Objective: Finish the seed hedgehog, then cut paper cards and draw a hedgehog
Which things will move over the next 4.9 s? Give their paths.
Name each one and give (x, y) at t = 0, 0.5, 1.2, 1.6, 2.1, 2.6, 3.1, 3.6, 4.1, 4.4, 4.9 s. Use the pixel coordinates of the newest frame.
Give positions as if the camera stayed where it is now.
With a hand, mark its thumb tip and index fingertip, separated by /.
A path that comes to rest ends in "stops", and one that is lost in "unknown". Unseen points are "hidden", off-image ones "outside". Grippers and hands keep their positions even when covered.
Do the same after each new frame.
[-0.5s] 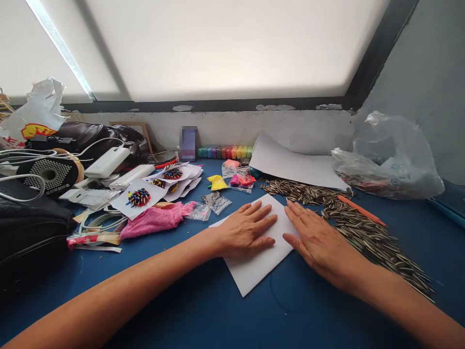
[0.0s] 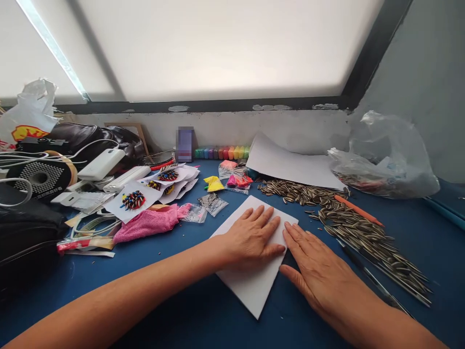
folded white paper sheet: (254, 249) (257, 243) (258, 243) (257, 243) (258, 243) (256, 240) (253, 236) (262, 207) (256, 208) (247, 223) (247, 225)
left hand: (286, 246)/(280, 217) (290, 248)/(284, 218) (278, 235)/(282, 217) (278, 235)/(278, 215) (268, 230)/(276, 220) (249, 204)/(241, 212) (252, 203)/(245, 202) (251, 181)/(258, 180) (249, 178)/(260, 172) (248, 195)/(256, 188) (277, 232)/(280, 218)
right hand: (279, 267)/(280, 232) (284, 241)/(289, 218) (272, 336)/(265, 280) (282, 248)/(285, 222) (272, 294)/(267, 252) (294, 210)/(297, 213) (301, 206)/(311, 220) (301, 202)/(303, 202) (321, 194)/(316, 199) (340, 213)/(347, 222) (373, 258)/(374, 265)

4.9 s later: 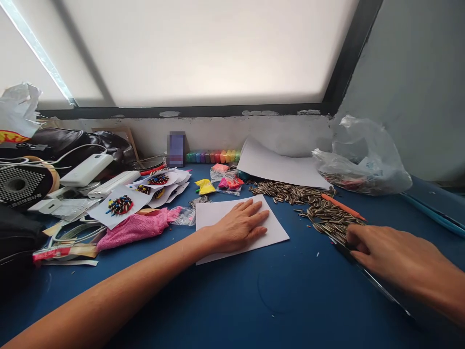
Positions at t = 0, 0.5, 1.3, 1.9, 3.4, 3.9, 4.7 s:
craft knife with dark handle: hidden hidden (324, 235) (325, 259) (316, 241) (316, 237) (315, 243)
left hand: (267, 231)/(270, 217) (267, 232)/(273, 216) (267, 235)/(276, 218) (268, 236)/(271, 213) (267, 227)/(272, 208) (260, 224)/(286, 218) (271, 234)/(283, 226)
right hand: (357, 251)/(358, 257) (347, 233)/(353, 242) (334, 243)/(343, 255) (333, 262)/(329, 264) (322, 241)/(319, 245) (322, 240)/(316, 238) (323, 246)/(312, 243)

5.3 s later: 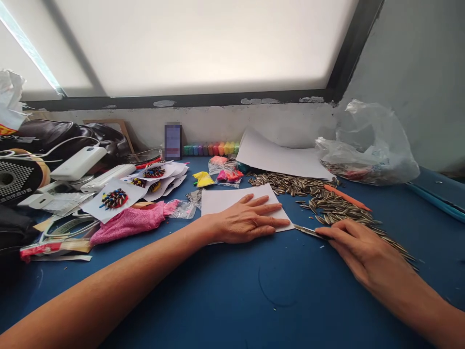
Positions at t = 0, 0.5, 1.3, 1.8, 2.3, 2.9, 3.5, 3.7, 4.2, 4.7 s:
craft knife with dark handle: (317, 234) (317, 234) (315, 236) (312, 237) (312, 237) (307, 236) (303, 237) (302, 238) (300, 240) (294, 240)
left hand: (275, 232)/(289, 225) (276, 233)/(290, 225) (277, 229)/(290, 225) (276, 225)/(290, 224) (270, 225)/(284, 215) stops
right hand: (328, 239)/(313, 231) (328, 240)/(310, 232) (326, 243)/(309, 234) (324, 243)/(307, 234) (322, 242)/(305, 234) (319, 243)/(301, 236) (315, 242)/(298, 236) (314, 244)/(297, 238) (310, 245)/(293, 238) (306, 244)/(289, 241)

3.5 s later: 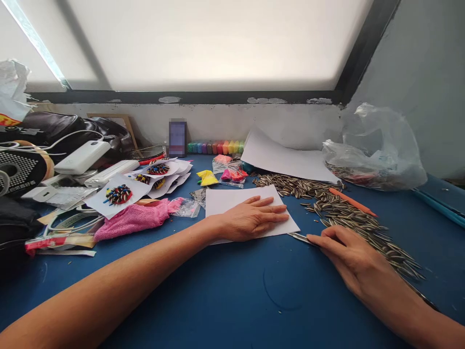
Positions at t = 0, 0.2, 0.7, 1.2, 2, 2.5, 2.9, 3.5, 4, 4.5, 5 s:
folded white paper sheet: (247, 212) (247, 213) (246, 211) (246, 212) (246, 212) (247, 213) (247, 212) (250, 221) (251, 219) (251, 222) (252, 231)
craft knife with dark handle: (308, 240) (307, 242) (305, 243) (298, 243) (291, 245) (288, 248) (284, 249) (310, 241) (309, 242) (312, 237) (314, 238)
left hand: (272, 227)/(288, 220) (273, 227)/(289, 220) (272, 228)/(288, 220) (272, 226)/(288, 219) (274, 226)/(289, 218) (274, 227)/(289, 218) (274, 226)/(288, 218) (259, 216)/(283, 210) (265, 220)/(277, 213) (264, 212)/(263, 201) (250, 204)/(243, 200)
right hand: (321, 246)/(303, 240) (320, 248)/(302, 242) (316, 249)/(298, 241) (311, 248)/(294, 244) (304, 253)/(287, 247) (300, 253)/(283, 249) (299, 254)/(281, 251) (321, 247)/(304, 240) (318, 247)/(303, 242) (324, 241)/(309, 235) (325, 242)/(310, 236)

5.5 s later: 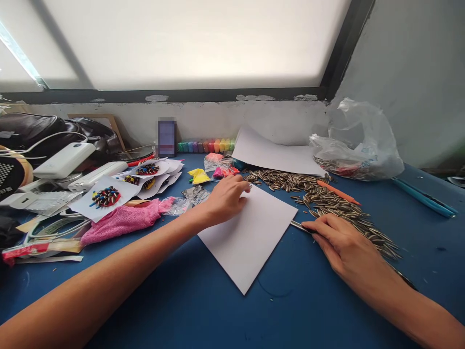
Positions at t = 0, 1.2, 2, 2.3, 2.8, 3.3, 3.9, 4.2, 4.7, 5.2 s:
folded white paper sheet: (248, 231) (249, 231) (251, 220) (251, 218) (251, 221) stops
craft knife with dark handle: (304, 228) (304, 229) (299, 231) (299, 231) (299, 229) (299, 229) (300, 231) (299, 233) (295, 236) (293, 239)
left hand: (241, 197)/(247, 194) (251, 190)/(258, 189) (274, 214)/(279, 202) (274, 213)/(280, 200) (277, 253)/(284, 209) unknown
right hand: (313, 231)/(300, 227) (314, 232)/(299, 228) (308, 235)/(294, 232) (310, 235)/(295, 232) (311, 233)/(294, 230) (311, 233)/(294, 231) (310, 234)/(292, 233) (309, 234)/(292, 236) (308, 236)/(293, 241) (306, 240)/(288, 242)

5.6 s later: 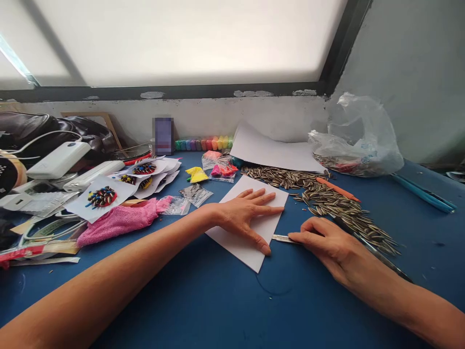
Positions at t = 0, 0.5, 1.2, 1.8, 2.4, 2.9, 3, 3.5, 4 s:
craft knife with dark handle: (291, 239) (292, 247) (288, 251) (287, 252) (288, 258) (282, 260) (279, 261) (279, 271) (315, 230)
left hand: (270, 260)/(285, 210) (267, 264)/(285, 209) (261, 268)/(285, 208) (277, 223)/(285, 208) stops
right hand: (304, 242)/(287, 246) (305, 246)/(288, 252) (303, 252)/(286, 259) (304, 254)/(285, 259) (304, 258)/(285, 264) (299, 261)/(280, 268) (298, 262)/(279, 270) (300, 270)/(277, 277) (331, 242)/(313, 234)

